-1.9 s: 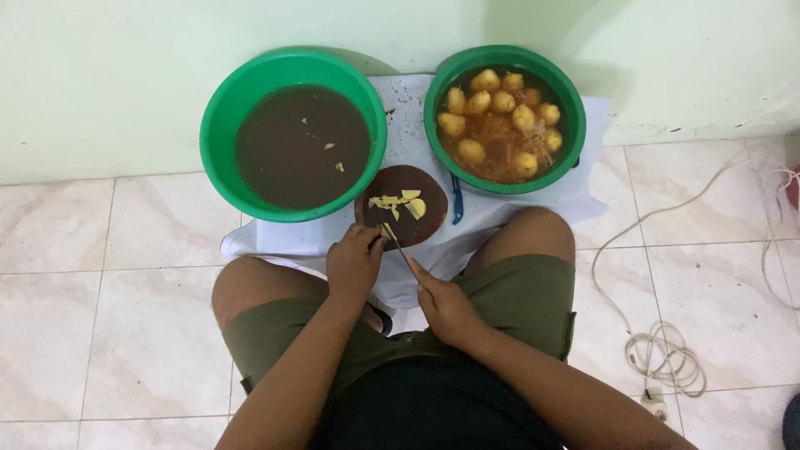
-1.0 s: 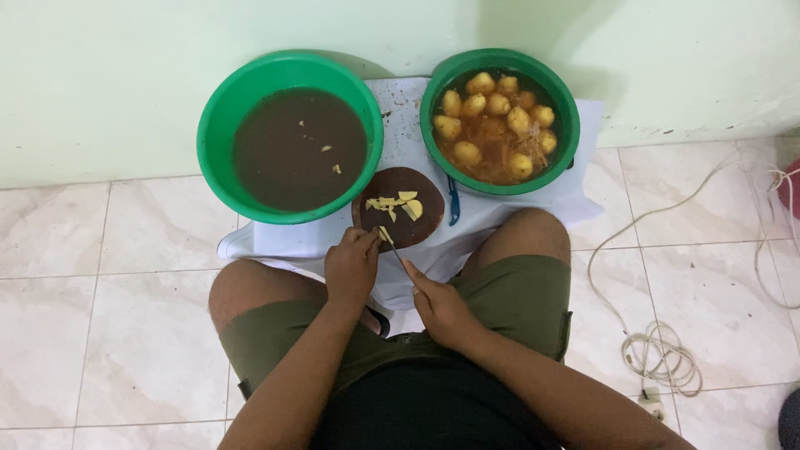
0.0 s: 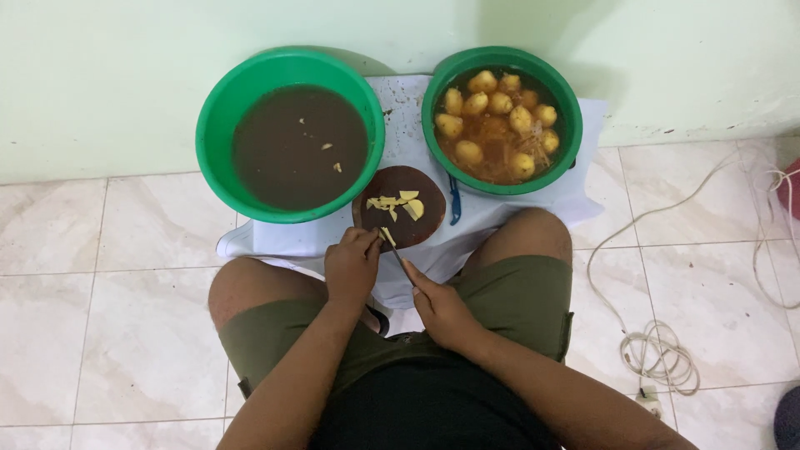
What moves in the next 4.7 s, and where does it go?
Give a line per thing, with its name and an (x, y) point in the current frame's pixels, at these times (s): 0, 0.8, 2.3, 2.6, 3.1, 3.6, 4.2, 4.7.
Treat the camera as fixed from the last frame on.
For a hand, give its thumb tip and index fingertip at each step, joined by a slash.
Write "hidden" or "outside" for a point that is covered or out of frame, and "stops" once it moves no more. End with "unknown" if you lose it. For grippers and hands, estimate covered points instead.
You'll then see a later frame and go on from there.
kitchen knife: (396, 254) (392, 253) (437, 231) (480, 237) (494, 232) (491, 231) (488, 232) (415, 249)
yellow potato slice: (414, 209) (414, 209) (414, 209) (414, 209) (421, 220) (403, 223) (381, 225) (378, 236)
left hand: (377, 241)/(378, 233) (376, 239)/(376, 235) (391, 239)/(392, 217) (407, 246)/(402, 226) (404, 218)/(422, 204) (419, 223)/(435, 209) (387, 234)/(376, 220) (379, 247)/(370, 225)
right hand: (419, 291)/(403, 259) (413, 288)/(397, 256) (473, 274)/(460, 248) (501, 284)/(494, 251) (506, 269)/(501, 242) (504, 268)/(499, 240) (502, 269)/(496, 240) (448, 272)/(429, 254)

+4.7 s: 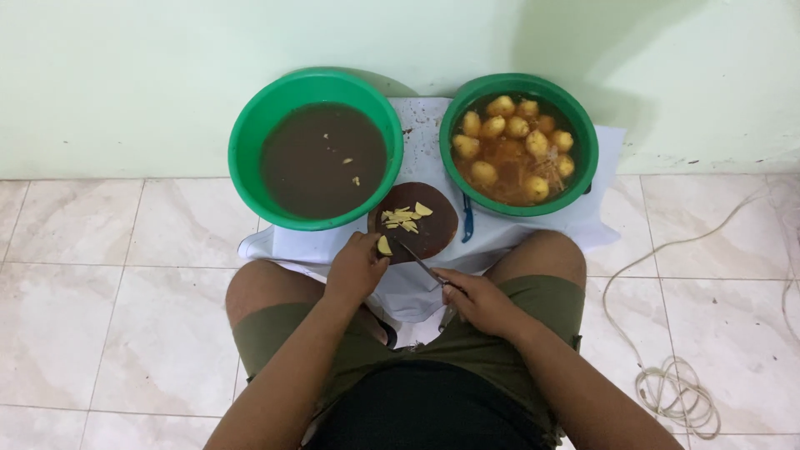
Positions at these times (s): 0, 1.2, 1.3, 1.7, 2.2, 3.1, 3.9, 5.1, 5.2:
kitchen knife: (419, 261) (404, 261) stops
right hand: (450, 287)/(431, 268) (428, 295)/(411, 266) (426, 297)/(412, 266) (427, 297)/(411, 268) (419, 301)/(402, 269) stops

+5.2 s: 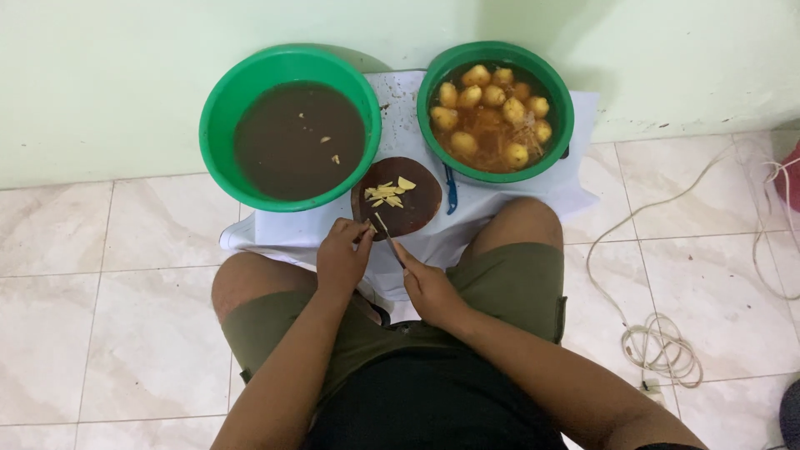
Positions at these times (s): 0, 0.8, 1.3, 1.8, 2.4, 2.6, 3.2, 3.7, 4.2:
kitchen knife: (391, 241) (382, 243) (386, 240) (385, 251) (383, 247) (389, 231) (407, 211) (423, 211) (459, 210)
left hand: (370, 231)/(368, 227) (369, 234)/(366, 232) (365, 233)/(370, 229) (363, 233)/(367, 229) (364, 234)/(361, 227) (370, 222)/(364, 218) (404, 244)/(402, 214) (392, 231)/(382, 201) (405, 227)/(395, 216)
right hand: (410, 272)/(394, 241) (403, 276)/(387, 244) (407, 273)/(391, 240) (404, 277)/(387, 247) (403, 273)/(385, 243) (411, 252)/(393, 226) (423, 233)/(411, 213) (459, 246)/(448, 222) (472, 243)/(467, 215)

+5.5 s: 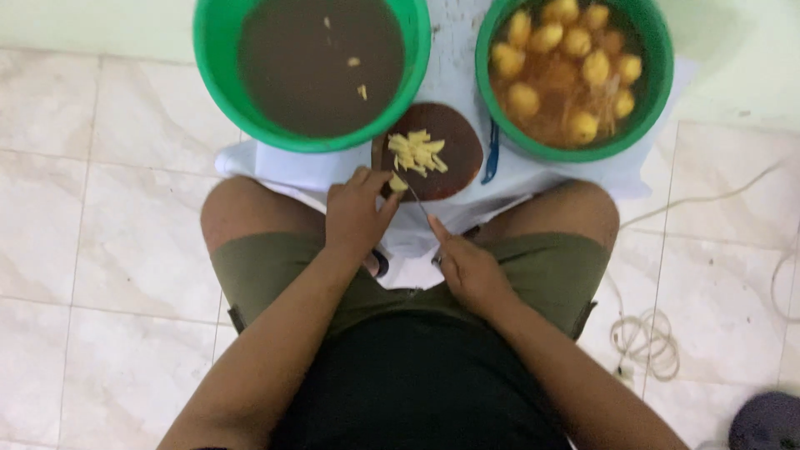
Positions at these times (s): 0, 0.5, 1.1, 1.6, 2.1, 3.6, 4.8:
kitchen knife: (420, 205) (414, 193) (411, 190) stops
right hand: (444, 253)/(430, 223) (445, 244)/(423, 206) (442, 240)/(419, 199) (446, 242)/(421, 205) (444, 239)/(420, 199) (444, 227)/(417, 194) (447, 231)/(422, 195)

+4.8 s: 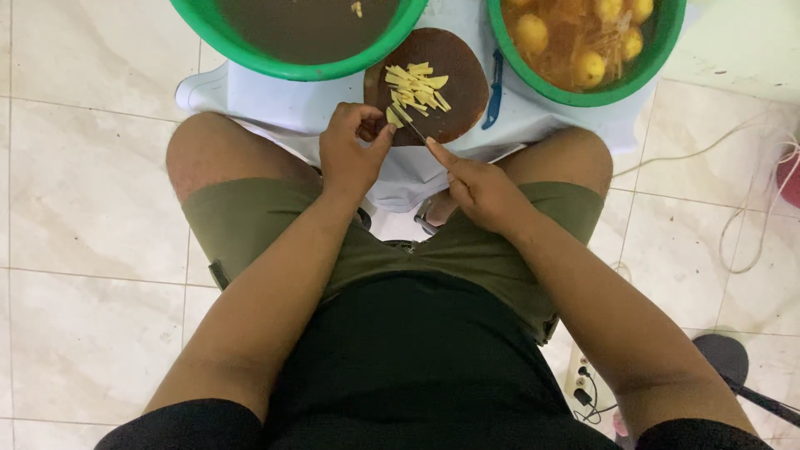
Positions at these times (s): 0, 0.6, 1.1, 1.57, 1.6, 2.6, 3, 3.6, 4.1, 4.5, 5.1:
kitchen knife: (415, 129) (412, 134) (415, 125) (423, 147) (422, 147) (413, 149) (415, 151) (433, 172) (502, 156) (501, 158) (428, 158)
small yellow potato slice: (438, 81) (438, 81) (438, 81) (438, 81) (438, 81) (438, 81) (438, 81) (438, 81) (419, 92) (404, 102) (378, 117)
left hand: (391, 127)/(376, 118) (391, 127)/(378, 118) (392, 127)/(378, 118) (391, 130)/(378, 125) (391, 129)/(378, 125) (388, 130)/(375, 126) (389, 131)/(376, 128) (393, 129)/(380, 123) (428, 93)/(435, 97) (451, 69)/(452, 67) (370, 122)/(375, 111)
right hand: (453, 179)/(428, 139) (449, 182)/(422, 144) (444, 183)/(422, 136) (457, 198)/(431, 156) (459, 200)/(434, 161) (448, 205)/(424, 163) (450, 204)/(425, 161) (464, 216)/(440, 175) (521, 204)/(517, 159) (511, 210)/(509, 162) (457, 205)/(435, 166)

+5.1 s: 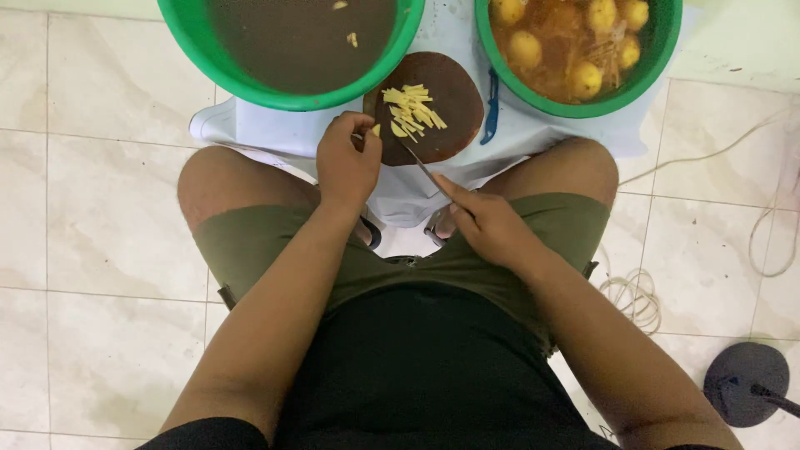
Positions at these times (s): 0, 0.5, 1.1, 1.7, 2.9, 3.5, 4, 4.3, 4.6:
kitchen knife: (424, 167) (430, 157) (419, 161) (404, 146) (402, 145) (484, 163) (488, 113) (469, 116) (462, 130)
round dark wooden cutting board: (424, 109) (424, 109) (424, 109) (424, 109) (424, 109) (424, 109) (414, 112) (408, 113) (402, 129)
small yellow potato slice: (375, 130) (382, 128) (391, 126) (387, 127) (389, 122) (387, 126) (387, 126) (378, 125) (377, 138)
pile of cut potato strips: (411, 110) (411, 110) (411, 110) (411, 110) (411, 110) (411, 110) (405, 105) (398, 105) (396, 120)
left hand: (368, 135)/(372, 124) (387, 129)/(387, 126) (392, 139)/(384, 131) (385, 135)/(382, 128) (380, 133)/(377, 127) (383, 135)/(379, 117) (370, 124)/(350, 110) (363, 147)/(340, 138) (355, 140)/(336, 149)
right hand: (455, 212)/(431, 175) (458, 203)/(437, 162) (444, 205)/(423, 164) (434, 198)/(411, 155) (432, 197)/(408, 157) (500, 209)/(485, 184) (489, 157)/(495, 118) (463, 151)/(469, 112) (462, 159)/(464, 120)

